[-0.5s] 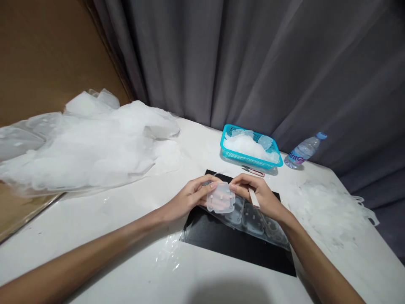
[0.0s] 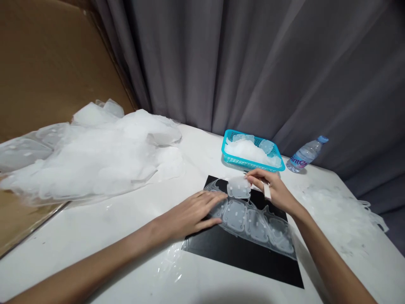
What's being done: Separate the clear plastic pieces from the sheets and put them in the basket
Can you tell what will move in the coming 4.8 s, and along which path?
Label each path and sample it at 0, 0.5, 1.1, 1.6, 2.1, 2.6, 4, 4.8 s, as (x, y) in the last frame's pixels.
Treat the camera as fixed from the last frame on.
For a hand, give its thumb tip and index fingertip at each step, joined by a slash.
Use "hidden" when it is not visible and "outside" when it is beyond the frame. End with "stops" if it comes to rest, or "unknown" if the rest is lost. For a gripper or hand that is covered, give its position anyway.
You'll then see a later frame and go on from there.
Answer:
white craft knife: (267, 191) (254, 206) (238, 225) (235, 225) (230, 232) (233, 234) (234, 201) (226, 197)
clear plastic molded sheet: (252, 223) (247, 215) (247, 215) (247, 215) (247, 215) (247, 215) (248, 223) (245, 220)
clear plastic square piece: (239, 187) (275, 156) (278, 160) stops
clear plastic square piece: (217, 208) (217, 208) (217, 208) (217, 208) (217, 208) (217, 208) (215, 204) (229, 233)
left hand: (223, 218)/(230, 197) (224, 216)/(227, 197) (204, 246)/(218, 219) (206, 244)/(215, 218) (209, 246)/(214, 219) (208, 244)/(215, 218) (217, 206)/(216, 206) (221, 230)/(226, 231)
right hand: (248, 177)/(247, 182) (283, 142)/(275, 153) (218, 216)/(220, 217) (216, 217)/(217, 221) (216, 220)/(215, 225) (216, 218)/(215, 221) (223, 189)/(221, 196) (224, 184)/(223, 190)

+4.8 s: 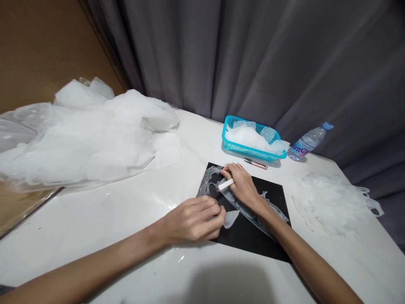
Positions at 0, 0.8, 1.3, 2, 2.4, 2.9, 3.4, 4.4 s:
white craft knife: (225, 184) (239, 185) (250, 187) (308, 158) (259, 209) (250, 211) (245, 215) (290, 166)
clear plastic molded sheet: (244, 205) (254, 209) (254, 209) (250, 200) (245, 189) (245, 189) (245, 189) (247, 192)
clear plastic square piece: (229, 218) (217, 188) (217, 189) (281, 144) stops
clear plastic square piece: hidden (228, 186) (228, 186) (228, 186) (228, 186) (228, 186) (228, 186) (257, 158)
left hand: (221, 214)/(226, 216) (216, 181)/(227, 187) (215, 180)/(228, 187) (220, 211)/(232, 196) (222, 219)/(231, 201) (222, 221)/(231, 203) (219, 215)/(231, 205) (225, 210)/(228, 200)
right hand: (223, 171)/(222, 176) (233, 171)/(227, 179) (229, 182)/(228, 184) (294, 142)/(268, 155) (234, 197)/(235, 199) (230, 202)/(229, 205) (230, 202)/(227, 207) (271, 153)/(265, 158)

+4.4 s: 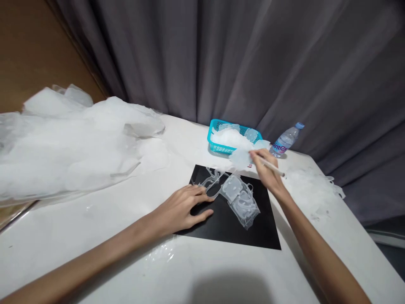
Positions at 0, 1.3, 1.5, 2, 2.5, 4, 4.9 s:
white craft knife: (268, 164) (223, 182) (239, 177) hidden hidden (251, 215) (247, 225)
clear plastic molded sheet: (232, 191) (230, 197) (234, 195) (236, 203) (236, 203) (223, 185) (225, 189)
clear plastic square piece: (240, 159) (215, 208) (207, 194) (210, 195) (209, 195) (262, 145) hidden
left hand: (212, 210)/(215, 201) (211, 200)/(212, 210) (209, 186)/(211, 195) (209, 184)/(217, 189) (208, 184)/(214, 193) (218, 222)/(228, 207) (217, 222)/(222, 207)
right hand: (251, 154)/(247, 158) (223, 171)/(222, 175) (228, 166)/(223, 168) (220, 184)/(218, 187) (219, 186)/(219, 188) (230, 206)/(231, 206) (228, 208)/(227, 213)

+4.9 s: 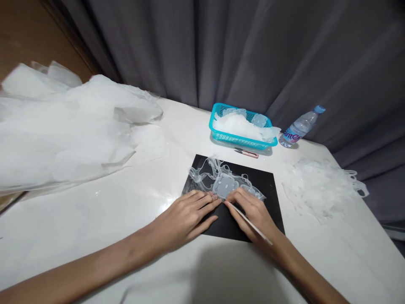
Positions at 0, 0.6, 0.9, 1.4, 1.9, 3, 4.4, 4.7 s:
white craft knife: (249, 223) (245, 226) (279, 181) (268, 211) (244, 202) (236, 228) (257, 200) (258, 200)
clear plastic molded sheet: (225, 183) (226, 182) (230, 178) (227, 175) (216, 174) (234, 182) (236, 190) (237, 190)
clear plastic square piece: (225, 186) (225, 185) (254, 164) (221, 191) (218, 200) (211, 179) (216, 180) (217, 181)
left hand: (217, 218)/(223, 201) (217, 217)/(223, 201) (217, 220)/(224, 202) (225, 181)/(226, 189) (224, 188)/(223, 195) (211, 167)/(223, 171) (208, 162)/(226, 172) (208, 161)/(225, 171)
right hand: (229, 203)/(228, 209) (224, 203)/(217, 196) (263, 160)/(258, 163) (237, 199)/(224, 198) (224, 185)/(223, 190) (230, 205)/(232, 210) (251, 188)/(255, 194) (252, 188)/(256, 194)

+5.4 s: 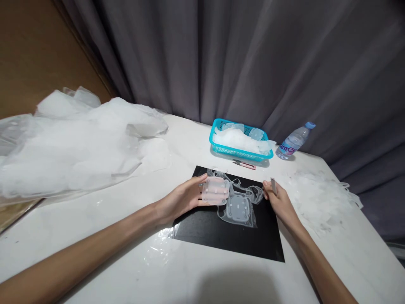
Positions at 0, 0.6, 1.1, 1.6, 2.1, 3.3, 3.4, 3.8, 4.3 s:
white craft knife: (274, 187) (249, 197) (259, 186) (257, 187) (253, 190) (251, 187) stops
clear plastic square piece: (215, 191) (216, 191) (217, 192) (219, 192) (220, 193) (220, 194) (220, 194) (222, 198) (223, 204)
left hand: (209, 175)/(225, 182) (208, 174)/(225, 180) (207, 172)/(227, 181) (201, 168)/(227, 182) (201, 169)/(228, 180) (199, 168)/(229, 180) (200, 168)/(229, 180) (202, 172)/(231, 183) (205, 175)/(233, 190)
right hand: (263, 181)/(266, 193) (255, 193)/(251, 195) (261, 186)/(259, 186) (256, 184)/(257, 188) (253, 186)/(255, 188) (255, 187)/(254, 188) stops

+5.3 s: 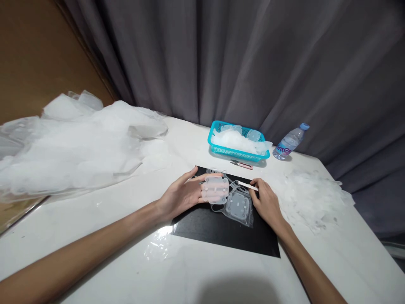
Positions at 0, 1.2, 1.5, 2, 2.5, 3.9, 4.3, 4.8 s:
white craft knife: (247, 186) (244, 184) (245, 185) (301, 195) (269, 213) (261, 225) (274, 196) (266, 226)
clear plastic molded sheet: (235, 200) (235, 200) (235, 200) (235, 200) (235, 200) (227, 185) (225, 184) (219, 180)
clear plastic square piece: (215, 189) (235, 131) hidden hidden hidden hidden hidden hidden
clear plastic square piece: (239, 206) (239, 206) (239, 206) (239, 206) (239, 206) (235, 193) (253, 178) (231, 193)
left hand: (199, 167)/(224, 176) (239, 126)/(237, 126) (244, 134)/(243, 131) (231, 234)/(239, 211) (232, 235)/(236, 208) (235, 240)/(239, 213) (236, 243)/(238, 215) (230, 189)/(231, 200)
right hand: (253, 188)/(251, 187) (251, 186)/(248, 184) (252, 186)/(248, 185) (289, 175)/(270, 181) (244, 208)/(243, 207) (240, 212)/(233, 207) (262, 180)/(254, 175) (238, 217)/(230, 211)

